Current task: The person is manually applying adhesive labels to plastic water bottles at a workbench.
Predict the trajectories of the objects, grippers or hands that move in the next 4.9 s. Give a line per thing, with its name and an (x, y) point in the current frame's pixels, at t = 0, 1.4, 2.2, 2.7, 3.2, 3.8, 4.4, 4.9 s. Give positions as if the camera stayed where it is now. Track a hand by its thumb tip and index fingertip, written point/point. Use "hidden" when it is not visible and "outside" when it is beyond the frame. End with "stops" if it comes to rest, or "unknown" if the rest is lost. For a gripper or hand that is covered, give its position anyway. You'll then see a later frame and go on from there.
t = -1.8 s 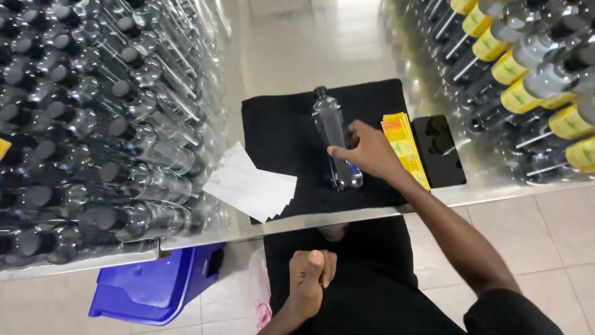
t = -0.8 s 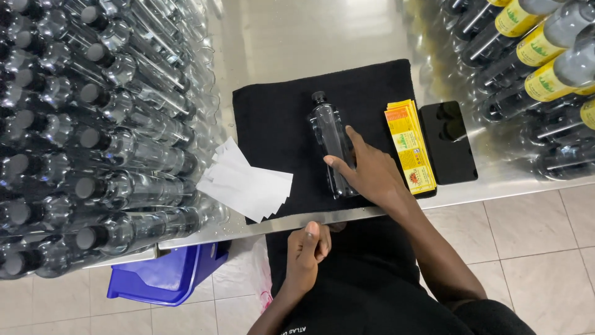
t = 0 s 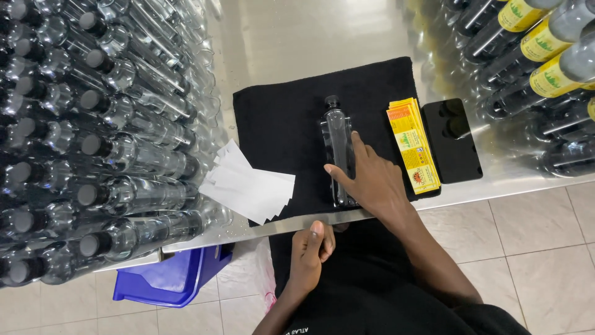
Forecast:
yellow adhesive label: (412, 149) (411, 139) (415, 142) (393, 199) (405, 203) (398, 190) (410, 218) (428, 210)
white label backing paper: hidden hidden hidden hidden hidden hidden (383, 252) (336, 225)
left hand: (319, 224)/(329, 255) (327, 205)/(332, 203) (331, 208)/(336, 207) (359, 187)/(353, 171) (377, 194)/(375, 185) (355, 188)/(351, 174) (390, 210)/(377, 179) (418, 268)/(417, 211)
right hand: (328, 166)/(356, 132) (405, 165)/(408, 153) (421, 153)/(426, 157) (410, 195)/(412, 189) (383, 198)/(388, 181) (425, 196)/(427, 199) (408, 210)/(405, 206) (422, 225)/(420, 220)

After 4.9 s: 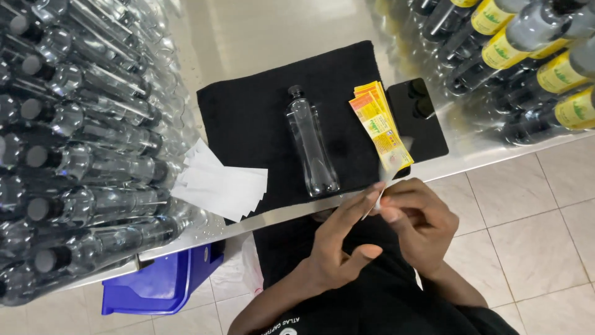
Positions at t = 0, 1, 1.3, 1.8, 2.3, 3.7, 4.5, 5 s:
yellow adhesive label: (381, 192) (365, 195) (401, 167) (299, 186) (302, 164) (308, 121) (310, 125) (311, 126)
white label backing paper: (309, 216) (241, 184) (228, 180) (220, 184) stops
left hand: (378, 249)/(375, 194) (192, 179)/(208, 178) (187, 167)/(172, 158) (276, 182)/(280, 175) (280, 174)/(279, 164) (279, 120)/(276, 115) (279, 122)/(278, 118) (280, 124)/(279, 121)
right hand: (384, 207)/(383, 202) (417, 198)/(420, 195) (440, 184)/(441, 179) (347, 218)/(329, 219) (365, 209)/(347, 170) (324, 115)/(327, 112) (330, 119)/(334, 120) (331, 122)/(335, 121)

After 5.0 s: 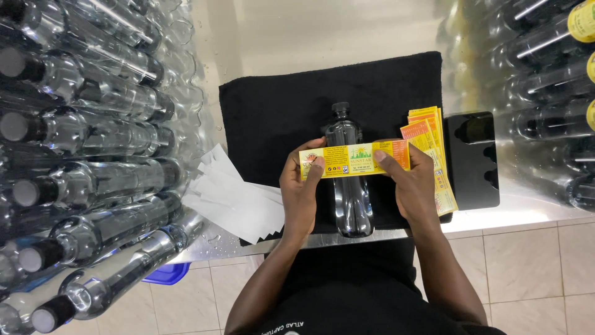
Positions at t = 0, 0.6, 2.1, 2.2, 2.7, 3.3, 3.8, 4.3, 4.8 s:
clear water bottle with black cap: (351, 181) (351, 181) (394, 229) (372, 241) (360, 270) (368, 262) (355, 237) (379, 263) (372, 250)
yellow adhesive label: (354, 160) (355, 159) (394, 257) (388, 267) (387, 296) (379, 265) (372, 244) (390, 276) (379, 259)
left hand: (323, 160)/(319, 151) (329, 163)/(323, 152) (359, 244)/(379, 233) (338, 233)/(362, 225) (329, 279)/(385, 243) (388, 282)/(349, 184) (385, 251)/(337, 177) (412, 308)/(365, 193) (412, 299)/(375, 197)
right hand: (377, 155)/(379, 151) (368, 156)/(375, 158) (357, 238)/(407, 210) (357, 245)/(391, 231) (360, 270)/(381, 255) (401, 269)/(380, 217) (417, 247)/(400, 237) (403, 266)/(367, 263) (396, 263)/(367, 255)

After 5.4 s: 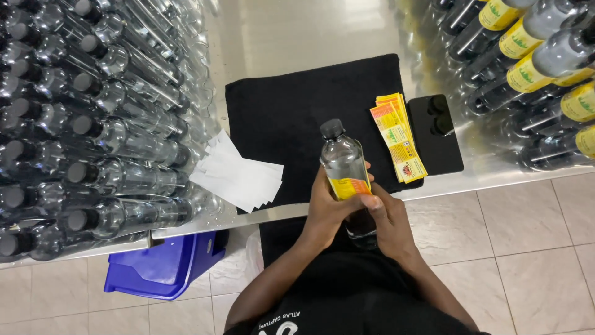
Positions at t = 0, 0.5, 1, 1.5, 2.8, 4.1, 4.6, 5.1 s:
clear water bottle with black cap: (349, 183) (346, 177) (339, 177) (343, 178) (474, 208) (547, 109) stops
yellow adhesive label: (349, 188) (348, 186) (341, 183) (343, 179) (457, 208) (548, 108) stops
left hand: (375, 201)/(354, 155) (370, 185)/(361, 157) (358, 176)/(351, 150) (371, 192)/(353, 149) (490, 242)/(478, 172) (332, 203)/(334, 187) (229, 220)/(251, 223) (271, 226)/(277, 233)
right hand: (373, 195)/(357, 203) (367, 202)/(361, 197) (364, 202)/(358, 187) (341, 217)/(363, 181) (432, 208)/(474, 191) (498, 125)/(546, 128) (263, 13)/outside outside

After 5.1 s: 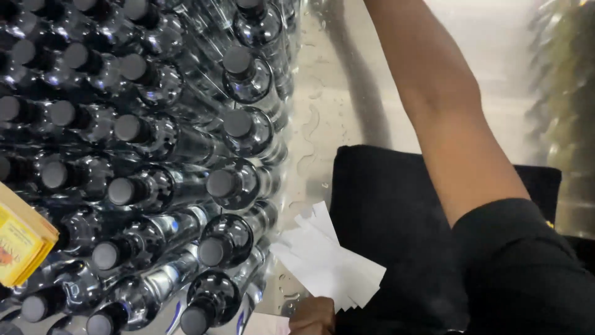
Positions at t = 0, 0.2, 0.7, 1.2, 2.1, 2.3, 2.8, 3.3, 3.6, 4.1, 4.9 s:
clear water bottle with black cap: hidden hidden (484, 195) (444, 271) (449, 265) (456, 271) stops
yellow adhesive label: hidden hidden (532, 289) (532, 289) (532, 289) (532, 289) (533, 274) (565, 301) (562, 328) outside outside
left hand: (327, 300)/(331, 309) (339, 270)/(337, 283) outside outside outside/(440, 305) outside/(438, 307) outside outside outside outside outside
right hand: (336, 9)/(352, 3) outside (492, 201)/(471, 191) (441, 277)/(459, 241) (448, 284)/(470, 242) (461, 295)/(487, 252) (526, 309)/(541, 300) outside outside outside outside

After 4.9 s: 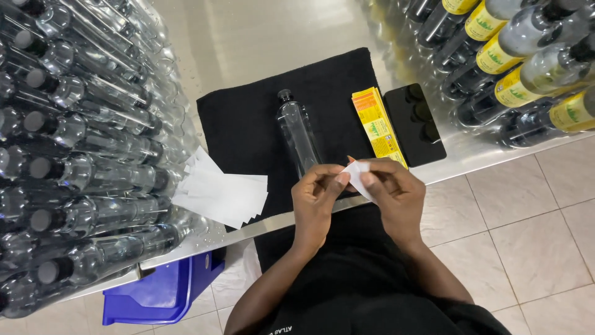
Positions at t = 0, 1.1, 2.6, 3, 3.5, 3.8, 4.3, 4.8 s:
yellow adhesive label: (361, 179) (373, 173) (374, 151) (295, 179) (312, 150) (313, 146) (309, 134) (309, 137)
white label backing paper: hidden (369, 209) (235, 188) (215, 192) stops
left hand: (346, 174)/(344, 170) (335, 194)/(332, 181) (207, 166)/(197, 158) (274, 173)/(275, 161) (281, 152)/(280, 145) (282, 147)/(285, 143) (275, 128)/(269, 116) (275, 128)/(270, 117)
right hand: (359, 174)/(361, 167) (412, 172)/(408, 169) (402, 189)/(396, 182) (331, 212)/(320, 214) (356, 171)/(335, 150) (323, 137)/(327, 141) (321, 127)/(329, 126) (318, 128)/(327, 125)

